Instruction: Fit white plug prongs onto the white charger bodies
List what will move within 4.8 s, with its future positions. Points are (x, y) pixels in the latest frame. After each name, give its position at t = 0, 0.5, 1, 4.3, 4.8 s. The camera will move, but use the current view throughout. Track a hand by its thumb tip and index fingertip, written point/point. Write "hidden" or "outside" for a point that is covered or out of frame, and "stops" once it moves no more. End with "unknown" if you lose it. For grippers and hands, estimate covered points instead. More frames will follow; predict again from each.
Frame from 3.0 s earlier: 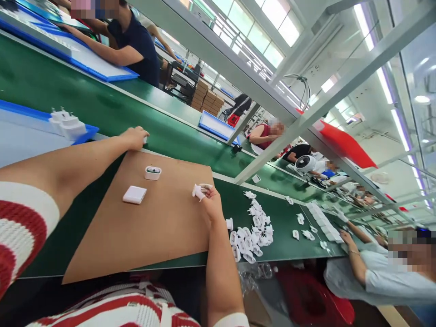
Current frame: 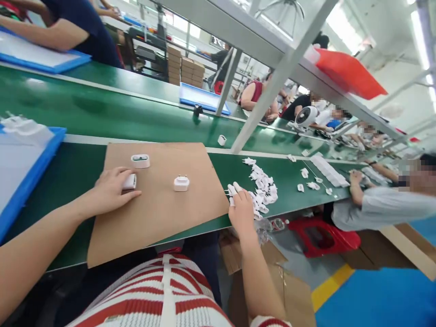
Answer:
white charger body: (129, 182) (133, 184) (126, 191) hidden hidden
white plug prong cap: (234, 192) (218, 177) (155, 181) hidden hidden
white charger body: (222, 140) (222, 140) (222, 140) (222, 140) (184, 173)
white plug prong cap: hidden hidden hidden (220, 180) (212, 185)
left hand: (139, 187)/(134, 173) (150, 192)/(139, 180) (134, 201)/(139, 189) (30, 103)/(6, 95) unknown
right hand: (236, 203)/(228, 192) (219, 178)/(218, 176) (130, 177)/(138, 173) (219, 181)/(220, 173) (212, 184)/(218, 174)

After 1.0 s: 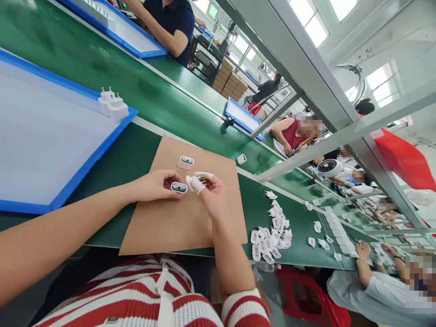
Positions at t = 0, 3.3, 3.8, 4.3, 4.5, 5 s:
white charger body: (178, 188) hidden hidden hidden (99, 102) (99, 102)
white plug prong cap: (194, 183) hidden hidden hidden (98, 91) (98, 91)
white charger body: (241, 159) (241, 159) (215, 177) (183, 199) (176, 207) (179, 211)
white plug prong cap: hidden (248, 205) (254, 213) (239, 212) (206, 214) (182, 214)
left hand: (181, 199)/(182, 187) (142, 88)/(126, 75) unknown
right hand: (193, 180)/(195, 176) (249, 206)/(250, 197) (258, 214)/(260, 204) (236, 216)/(238, 207) (210, 218)/(206, 210) (196, 221)/(186, 223)

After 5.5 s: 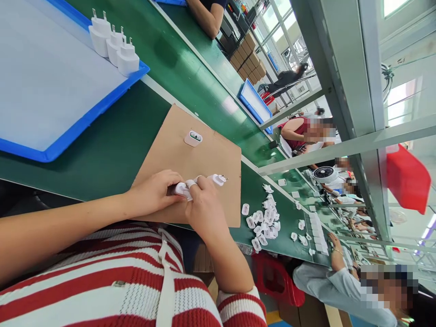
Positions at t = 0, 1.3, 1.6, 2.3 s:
white charger body: (193, 138) (193, 138) (193, 138) (185, 185)
white charger body: (176, 190) hidden (106, 31) (106, 31)
white plug prong cap: (183, 189) hidden (114, 18) (114, 18)
white plug prong cap: hidden (245, 200) (244, 201) (226, 200)
right hand: (197, 198)/(187, 200) (243, 206)/(243, 196) (244, 202)/(245, 196) (227, 201)/(228, 192)

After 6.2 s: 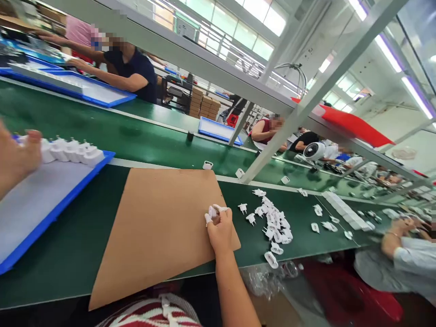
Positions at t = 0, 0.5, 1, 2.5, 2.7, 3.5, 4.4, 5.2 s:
white charger body: (208, 165) (208, 165) (198, 182) (168, 217) (169, 216) (173, 215) (172, 225) (27, 159)
white plug prong cap: (213, 213) (210, 212) (217, 210) (179, 212) (180, 212) (180, 211) (178, 221) (28, 150)
right hand: (210, 215)/(212, 207) (207, 214)/(209, 203) (213, 209)/(216, 201) (193, 215)/(180, 212) (194, 214)/(181, 208) (194, 213)/(182, 209) (223, 210)/(228, 198) (234, 219)/(238, 210)

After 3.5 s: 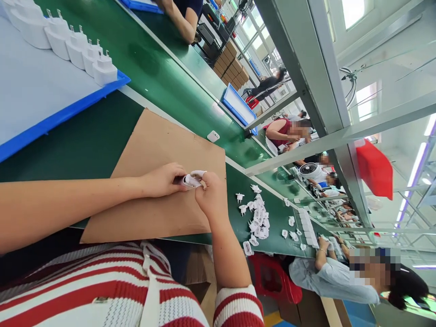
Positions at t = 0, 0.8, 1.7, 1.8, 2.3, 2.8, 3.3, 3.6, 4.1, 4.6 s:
white charger body: (183, 181) (179, 191) outside outside outside hidden hidden hidden hidden hidden
white plug prong cap: (191, 180) (185, 188) outside outside outside hidden hidden hidden hidden hidden
white charger body: (213, 136) (213, 136) (213, 136) (213, 136) (179, 105) (208, 155) (182, 186) (181, 187) (175, 185) (175, 185)
white plug prong cap: hidden hidden (232, 203) (230, 202) (235, 201) (225, 195) (201, 184) (194, 183) (186, 184) (186, 184)
left hand: (190, 189)/(183, 188) (182, 197)/(180, 190) unknown
right hand: (202, 187)/(191, 178) (225, 193)/(233, 183) (228, 204)/(234, 197) (229, 201)/(235, 197) (233, 199)/(239, 194) (225, 194)/(227, 182) (197, 185)/(200, 176) (194, 184)/(198, 172) (193, 187)/(183, 180) (193, 189)/(184, 184)

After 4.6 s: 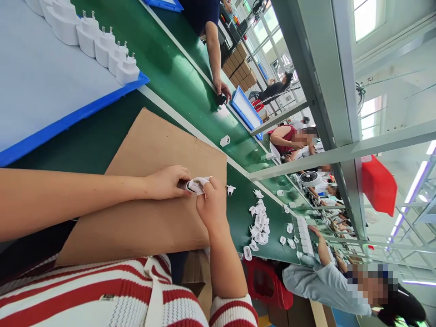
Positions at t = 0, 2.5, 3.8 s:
white charger body: (225, 141) (205, 174) (191, 182)
white plug prong cap: hidden (227, 190) (203, 184)
left hand: (194, 194)/(187, 191) (208, 174)/(206, 170) (192, 189)/(190, 185)
right hand: (202, 190)/(194, 185) (225, 189)/(227, 181) (204, 186)/(201, 177)

